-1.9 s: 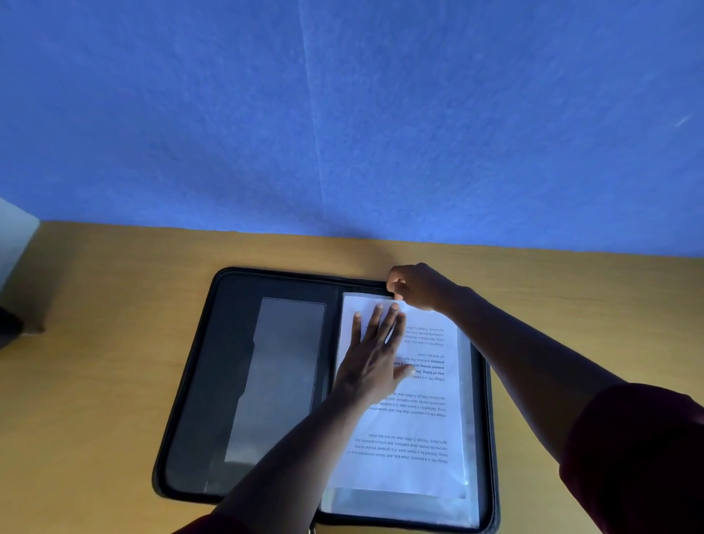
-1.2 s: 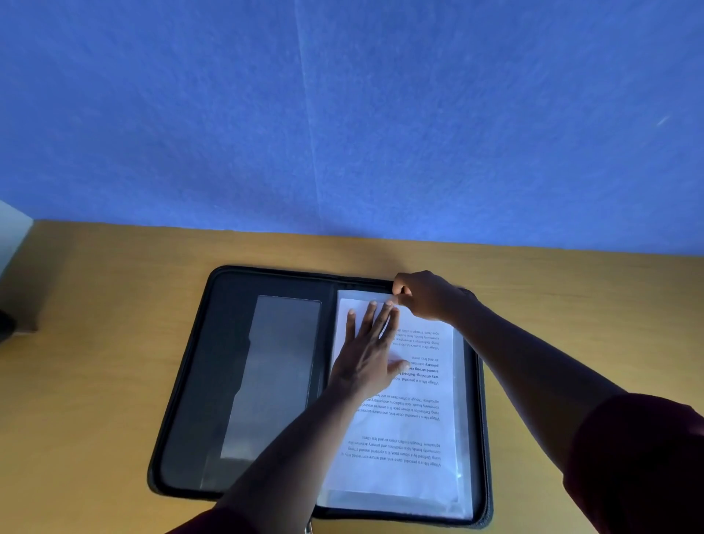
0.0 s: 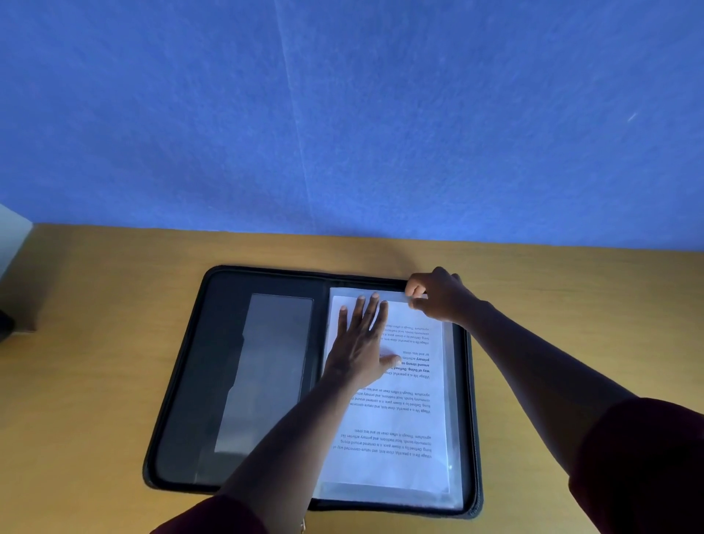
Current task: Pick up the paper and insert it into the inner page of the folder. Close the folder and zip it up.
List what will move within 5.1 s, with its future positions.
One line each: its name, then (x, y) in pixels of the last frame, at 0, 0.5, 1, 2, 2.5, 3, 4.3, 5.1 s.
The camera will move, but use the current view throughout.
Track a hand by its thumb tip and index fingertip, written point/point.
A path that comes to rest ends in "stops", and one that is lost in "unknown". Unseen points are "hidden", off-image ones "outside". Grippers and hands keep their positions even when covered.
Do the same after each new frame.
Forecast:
maroon and black zip folder: (317, 390) (317, 390) (317, 390) (317, 390) (317, 390) (323, 389) (326, 438) (414, 425)
left hand: (396, 357)/(382, 300) (398, 357)/(381, 300) (392, 364)/(378, 315) (282, 393)/(256, 353) (218, 383)/(186, 348) (213, 375)/(182, 347) (232, 320)/(221, 289) (437, 365)/(417, 343)
right hand: (411, 303)/(409, 299) (415, 307)/(409, 299) (430, 339)/(432, 304) (405, 404)/(424, 364) (404, 402)/(424, 366) (404, 403)/(423, 366) (410, 405)/(427, 364) (466, 389)/(483, 351)

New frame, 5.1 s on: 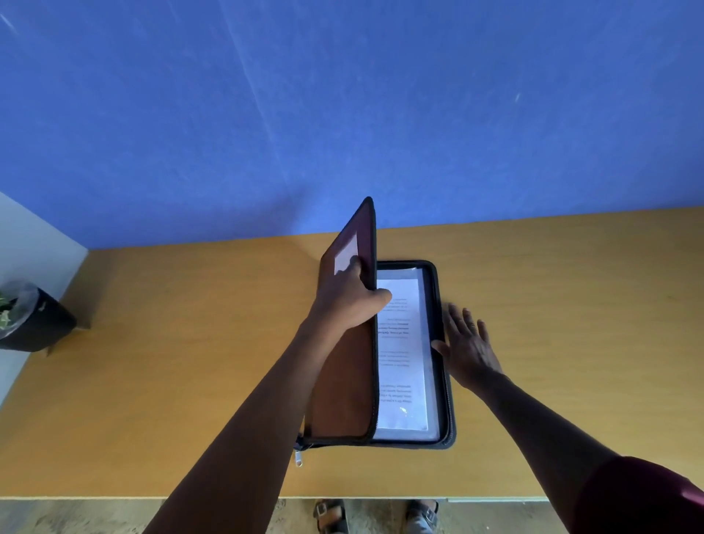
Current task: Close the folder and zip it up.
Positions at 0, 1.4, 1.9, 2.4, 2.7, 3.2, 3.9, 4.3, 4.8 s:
left hand: (382, 294)/(369, 283) (450, 330)/(414, 294) (421, 361)/(407, 326) (345, 420)/(337, 379) (307, 438)/(305, 400) (282, 450)/(296, 433) (285, 446)/(290, 442) stops
right hand: (437, 341)/(449, 308) (457, 334)/(471, 308) (453, 348)/(462, 323) (400, 401)/(405, 368) (359, 426)/(364, 390) (314, 465)/(311, 451) (307, 456)/(308, 461) (352, 451)/(349, 455) (413, 458)/(414, 462)

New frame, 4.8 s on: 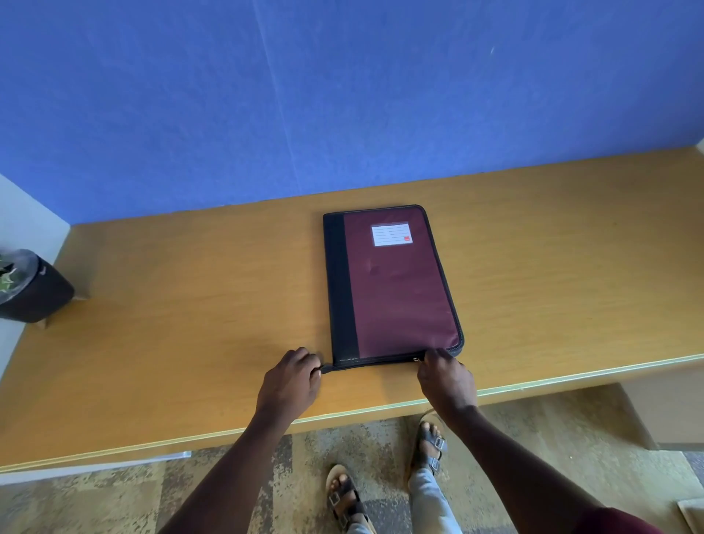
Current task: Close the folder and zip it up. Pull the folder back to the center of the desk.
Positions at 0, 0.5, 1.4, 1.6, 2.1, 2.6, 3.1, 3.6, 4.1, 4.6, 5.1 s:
maroon and black zip folder: (388, 285) (388, 285) (387, 287) (387, 287) (385, 287) (380, 292) (384, 297) (388, 300) stops
left hand: (317, 371)/(317, 368) (319, 367)/(317, 361) (370, 319)/(331, 287) (381, 310)/(332, 278) (379, 303)/(329, 272) (370, 276)/(330, 244) (363, 250)/(328, 218) (361, 245)/(325, 209) stops
right hand: (430, 365)/(430, 368) (469, 352)/(469, 357) (465, 324)/(469, 324) (463, 315)/(466, 315) (456, 292)/(455, 291) (446, 263)/(447, 263) (439, 239)/(438, 235) (431, 212)/(430, 206) (425, 204)/(419, 199) (418, 203)/(415, 202) (407, 205)/(410, 203)

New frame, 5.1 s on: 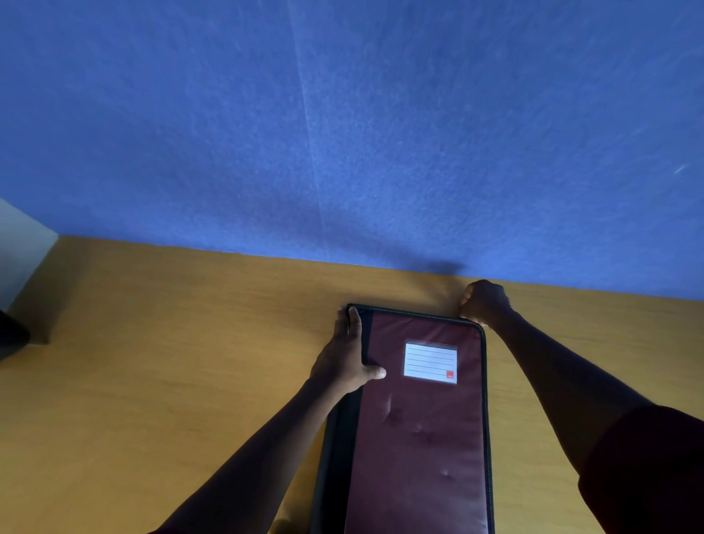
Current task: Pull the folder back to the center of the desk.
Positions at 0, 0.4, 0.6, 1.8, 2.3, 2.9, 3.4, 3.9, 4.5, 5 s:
maroon and black zip folder: (408, 426) (408, 425) (408, 425) (409, 423) (408, 427) (407, 446) (409, 445) (370, 424) (275, 375) (257, 361)
left hand: (386, 369)/(350, 303) (384, 368)/(349, 302) (384, 368)/(349, 303) (385, 369)/(350, 303) (382, 366)/(352, 308) (384, 411)/(353, 357) (387, 449)/(348, 381) (349, 426)/(310, 353) (252, 378)/(217, 318) (236, 364)/(206, 306)
right hand: (461, 315)/(465, 310) (447, 307)/(449, 294) (463, 308)/(467, 294) (374, 297)/(376, 291) (420, 318)/(422, 311) (457, 417)/(476, 382) (460, 446)/(487, 419) (423, 420)/(450, 397) (325, 363)/(356, 342) (309, 354)/(339, 336)

